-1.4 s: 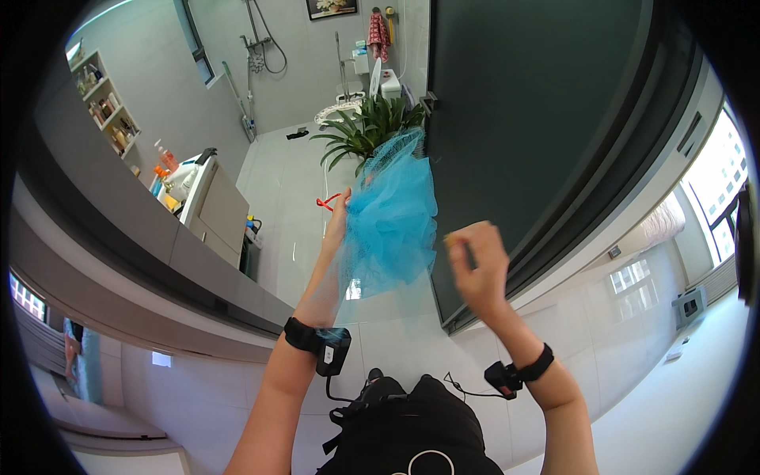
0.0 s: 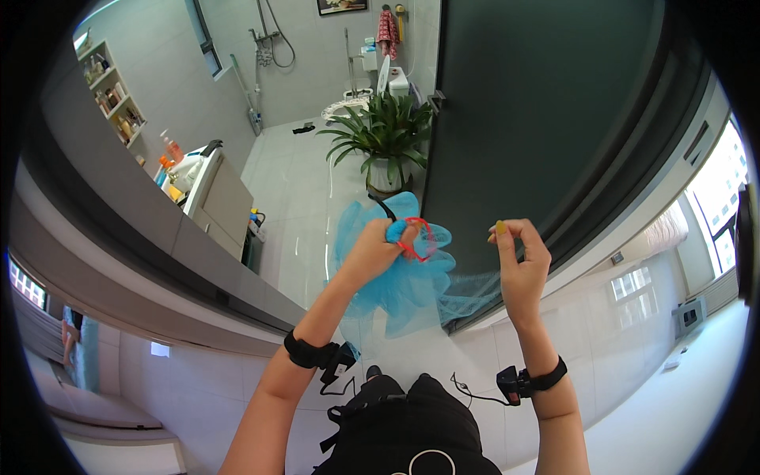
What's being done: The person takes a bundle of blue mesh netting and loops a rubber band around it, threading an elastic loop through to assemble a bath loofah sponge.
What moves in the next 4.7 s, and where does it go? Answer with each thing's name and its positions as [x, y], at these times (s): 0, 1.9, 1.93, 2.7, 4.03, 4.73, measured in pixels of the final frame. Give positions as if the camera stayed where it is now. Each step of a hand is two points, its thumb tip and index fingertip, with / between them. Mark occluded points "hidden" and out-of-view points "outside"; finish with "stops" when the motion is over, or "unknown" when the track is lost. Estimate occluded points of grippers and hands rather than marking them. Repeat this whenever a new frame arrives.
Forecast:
blue mesh netting bundle with red loop: [395, 271] [419, 339] [419, 339] [406, 322] [341, 313] [365, 240]
black elastic band: [382, 207] [450, 269] [453, 267] [437, 281] [403, 249] [410, 176]
left hand: [414, 225]/[402, 247] [449, 300]/[455, 297] [448, 301]/[454, 297] [418, 265]/[413, 285] [379, 296]/[377, 293] [382, 228]/[375, 236]
right hand: [494, 234]/[493, 230] [470, 252]/[475, 265] [470, 251]/[476, 264] [443, 302]/[433, 269] [405, 247]/[409, 249] [410, 170]/[407, 175]

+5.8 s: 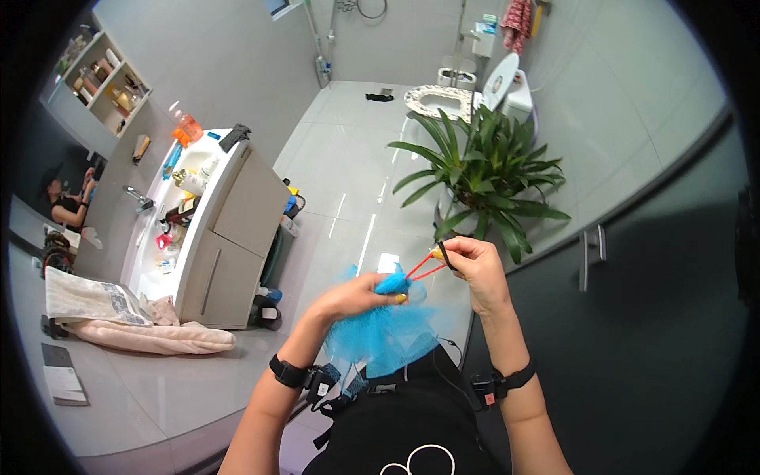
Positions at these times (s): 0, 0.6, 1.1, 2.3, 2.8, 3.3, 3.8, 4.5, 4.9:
blue mesh netting bundle with red loop: [380, 327] [339, 238] [286, 221] [223, 205] [219, 176] [217, 161] [212, 166] [225, 168] [223, 173]
black elastic band: [448, 256] [370, 133] [284, 157] [224, 168] [234, 154] [208, 150] [218, 147] [225, 147] [238, 156]
left hand: [402, 302]/[404, 299] [331, 197]/[338, 200] [273, 187]/[281, 192] [239, 185]/[229, 182] [237, 169]/[224, 137] [211, 149]/[209, 142] [213, 150]/[216, 148] [216, 146]/[225, 148] [230, 150]/[239, 161]
right hand: [442, 251]/[435, 250] [363, 131]/[356, 128] [281, 160]/[272, 159] [230, 168]/[223, 161] [236, 154]/[232, 149] [217, 137]/[215, 128] [212, 115]/[213, 122] [220, 133]/[206, 133] [203, 134]/[199, 136]

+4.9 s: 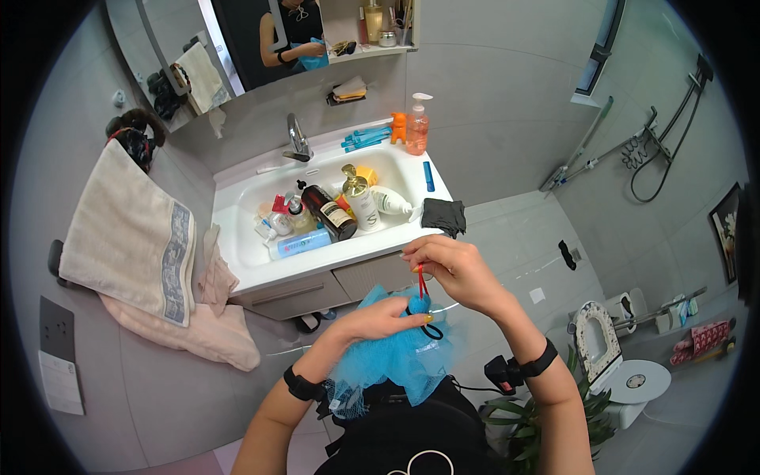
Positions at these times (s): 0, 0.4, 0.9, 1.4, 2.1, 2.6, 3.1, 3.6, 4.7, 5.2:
blue mesh netting bundle with red loop: [394, 350] [404, 342] [403, 329] [408, 334] [421, 322] [387, 323] [391, 316] [398, 315] [419, 332] [414, 337]
black elastic band: [429, 328] [428, 315] [423, 285] [462, 276] [464, 278] [431, 298] [425, 315] [426, 297] [418, 295] [427, 291]
left hand: [429, 317]/[424, 325] [428, 302]/[425, 311] [414, 282]/[421, 277] [420, 284]/[424, 279] [425, 280]/[424, 267] [422, 313]/[422, 290] [413, 320]/[423, 295] [443, 314]/[431, 281] [425, 267]/[429, 277] [425, 276]/[430, 274]
right hand: [423, 267]/[418, 265] [417, 254]/[400, 242] [427, 290]/[431, 285] [492, 272]/[473, 244] [468, 287]/[466, 234] [413, 322]/[429, 273] [437, 296]/[434, 310] [452, 272]/[448, 271] [457, 251]/[463, 241] [432, 302]/[438, 292]

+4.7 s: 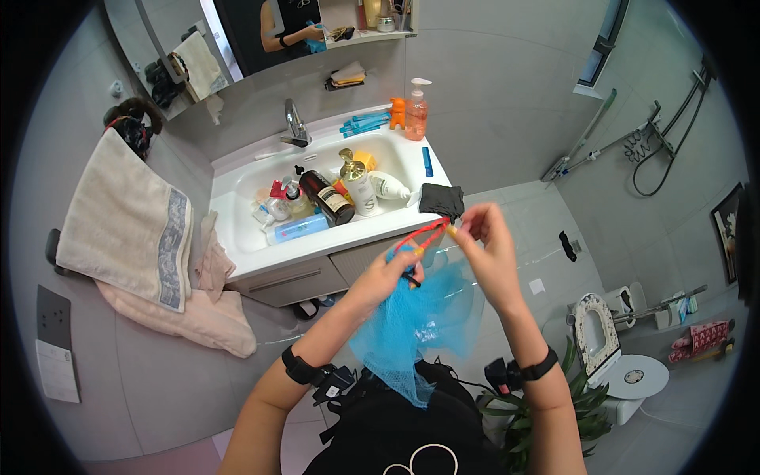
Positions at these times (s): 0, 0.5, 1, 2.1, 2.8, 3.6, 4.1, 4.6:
blue mesh netting bundle with red loop: [411, 317] [406, 322] [405, 323] [416, 319] [372, 299] [377, 277] [389, 289] [417, 306]
black elastic band: [411, 279] [419, 275] [422, 285] [436, 257] [430, 276] [426, 294] [429, 304] [405, 269]
left hand: [417, 251]/[422, 260] [417, 259]/[423, 258] [422, 269]/[423, 269] [414, 259]/[411, 251] [426, 292]/[418, 274] [416, 307]/[416, 301] [413, 314]/[420, 297] [408, 275]/[413, 261]
right hand: [450, 234]/[456, 224] [424, 285]/[430, 276] [434, 282]/[447, 280] [425, 271]/[428, 235] [409, 300]/[425, 246] [431, 300]/[435, 293] [439, 290]/[439, 297] [473, 253]/[469, 231]

